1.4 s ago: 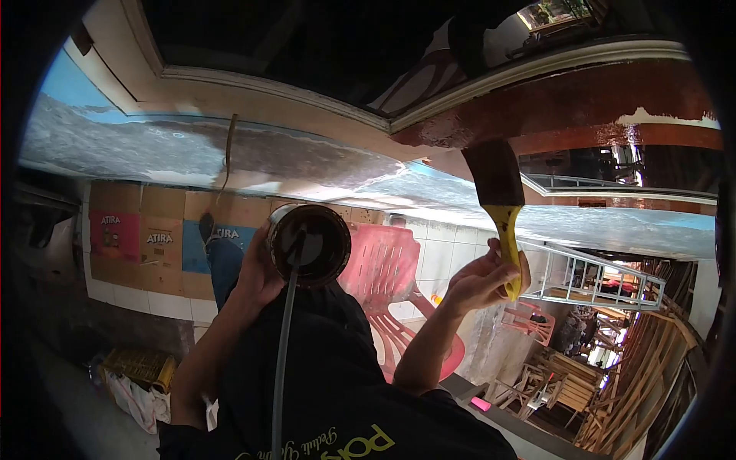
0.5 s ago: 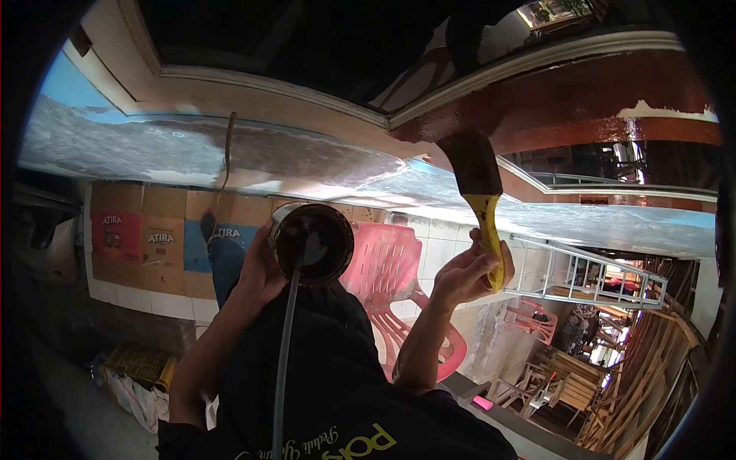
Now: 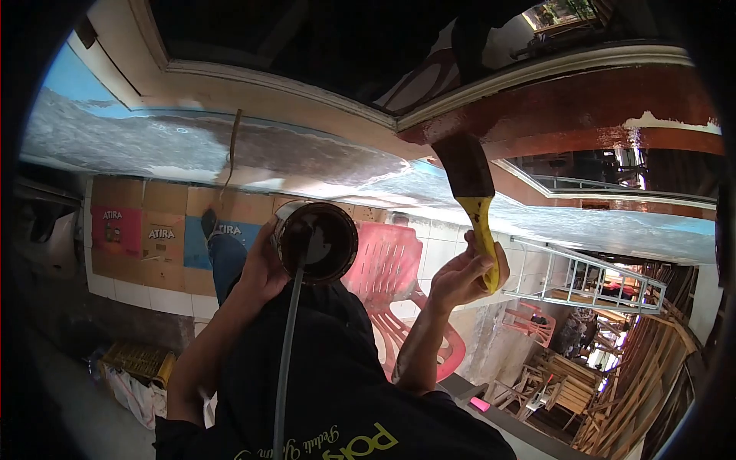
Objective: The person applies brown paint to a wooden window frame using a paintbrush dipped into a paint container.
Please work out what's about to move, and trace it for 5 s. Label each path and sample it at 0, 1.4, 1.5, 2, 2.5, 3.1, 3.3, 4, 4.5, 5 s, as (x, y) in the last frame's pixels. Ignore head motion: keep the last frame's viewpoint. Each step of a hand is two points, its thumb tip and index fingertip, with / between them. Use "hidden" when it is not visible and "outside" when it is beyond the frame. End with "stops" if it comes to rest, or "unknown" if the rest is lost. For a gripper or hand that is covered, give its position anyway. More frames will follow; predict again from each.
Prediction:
yellow-handled paintbrush: (475, 199) (448, 249) (443, 248) (405, 265) (414, 248) (428, 205) stops
open can of brown paint: (315, 243) (237, 243) (234, 243) (228, 245) stops
left hand: (273, 219)/(300, 217) (211, 243)/(235, 230) (206, 244)/(230, 231) unknown
right hand: (490, 260)/(496, 244) (488, 288)/(481, 265) (481, 285)/(471, 264) (415, 301)/(404, 279) (416, 291)/(420, 270) (431, 251)/(436, 235) (429, 244)/(438, 228) (431, 247)/(440, 232) (426, 248)/(434, 235) (424, 251)/(431, 234)

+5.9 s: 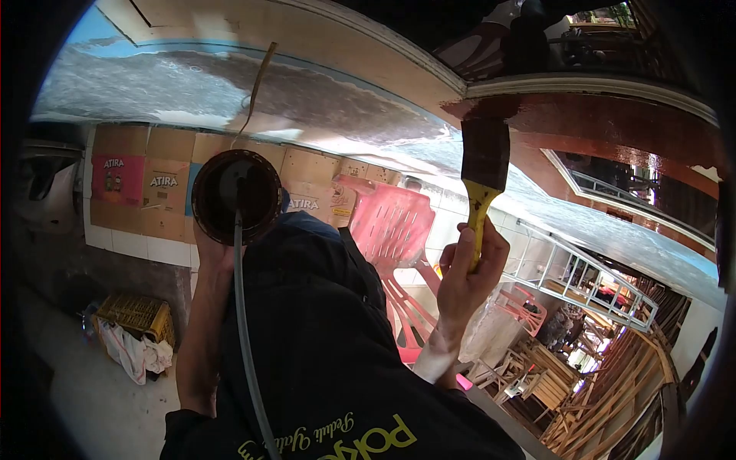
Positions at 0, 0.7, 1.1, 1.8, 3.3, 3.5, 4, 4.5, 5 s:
yellow-handled paintbrush: (483, 186) (481, 196) (469, 210) (441, 219) (399, 240) (401, 239) (431, 194) (452, 157) (452, 146)
open can of brown paint: (237, 197) (241, 198) (269, 196) (338, 201) (342, 211) (344, 209) (344, 207) stops
left hand: (204, 199)/(224, 181) (203, 198)/(228, 179) (220, 188)/(254, 170) (282, 176)/(316, 173) (290, 183)/(321, 181) stops
right hand: (468, 234)/(480, 220) (471, 243)/(481, 230) (470, 258)/(470, 242) (455, 260)/(441, 249) (396, 265)/(409, 249) (404, 259)/(420, 241) (442, 226)/(461, 206) (468, 191)/(481, 170) (469, 179)/(480, 158)

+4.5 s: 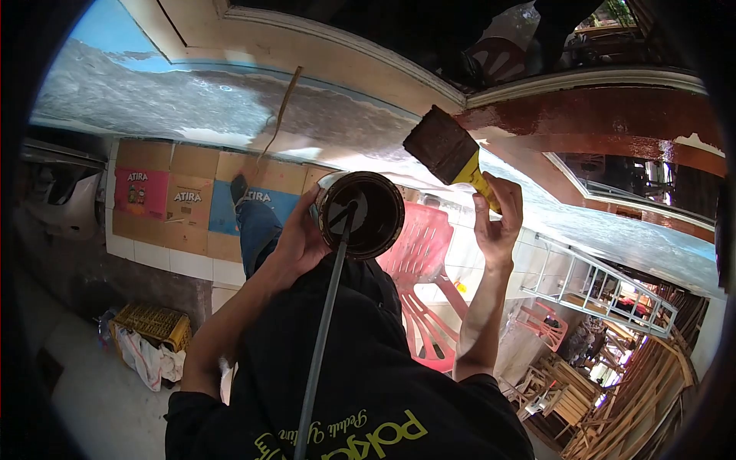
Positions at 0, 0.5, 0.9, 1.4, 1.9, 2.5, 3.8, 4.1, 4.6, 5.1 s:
yellow-handled paintbrush: (460, 164) (460, 155) (458, 151) (458, 154) (448, 146) (433, 132) (420, 133) (432, 139) (449, 152) (466, 163)
right hand: (476, 195)/(486, 175) (476, 184)/(485, 164) (476, 179)/(483, 160) (478, 184)/(485, 166) (469, 176)/(478, 157) (456, 165)/(465, 145) (446, 165)/(454, 145) (456, 172)/(463, 152) (472, 184)/(479, 168) (488, 194)/(494, 179)

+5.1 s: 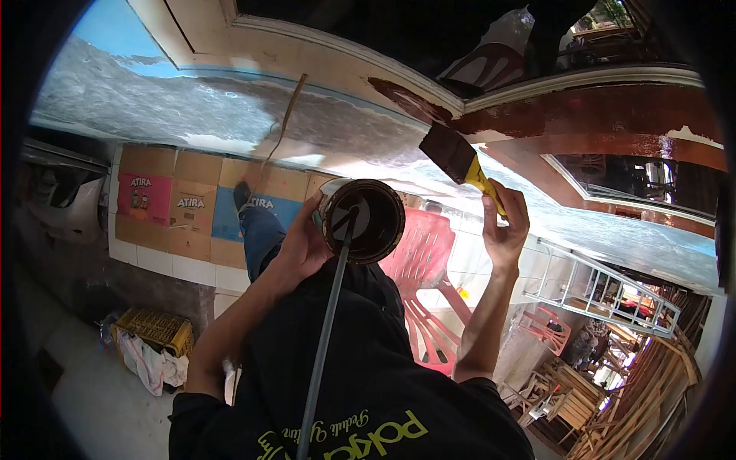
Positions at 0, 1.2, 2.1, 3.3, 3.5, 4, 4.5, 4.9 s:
yellow-handled paintbrush: (466, 167) (482, 234) (470, 225) (494, 193) (486, 187) (485, 190) (491, 195) (500, 198)
right hand: (487, 196)/(493, 181) (490, 263)/(510, 252) (479, 257)/(495, 241) (502, 225)/(501, 211) (494, 220)/(493, 208) (494, 221)/(494, 210) (500, 228)/(500, 215) (507, 230)/(505, 217)

